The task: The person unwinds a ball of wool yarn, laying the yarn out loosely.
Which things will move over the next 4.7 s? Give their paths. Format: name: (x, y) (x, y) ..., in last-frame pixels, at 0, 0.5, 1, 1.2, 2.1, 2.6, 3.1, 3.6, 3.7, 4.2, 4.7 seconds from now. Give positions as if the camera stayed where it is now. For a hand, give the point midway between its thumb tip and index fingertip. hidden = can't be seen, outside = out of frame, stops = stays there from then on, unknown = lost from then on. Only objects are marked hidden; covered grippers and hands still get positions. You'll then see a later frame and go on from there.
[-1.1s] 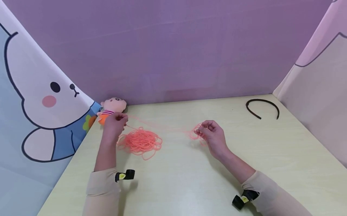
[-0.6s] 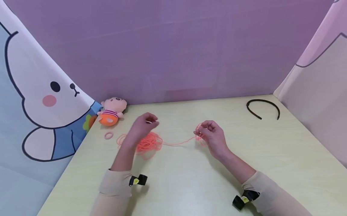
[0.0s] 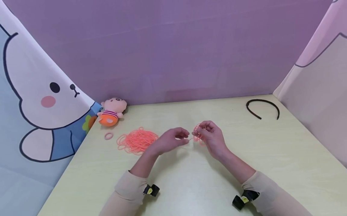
coral pink wool yarn: (140, 140) (138, 140) (148, 143) (148, 142) (144, 141) (144, 141) (137, 139) (140, 140) stops
left hand: (188, 138) (181, 137) (164, 126) (157, 122) (140, 112) (138, 113) (177, 130) (189, 138) (187, 137) (185, 131) (189, 137)

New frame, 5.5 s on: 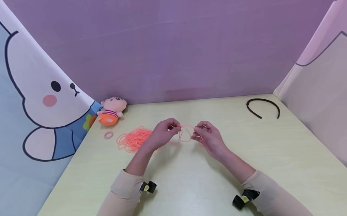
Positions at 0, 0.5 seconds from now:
coral pink wool yarn: (137, 139) (149, 142)
left hand: (179, 128) (163, 119)
right hand: (196, 127) (202, 124)

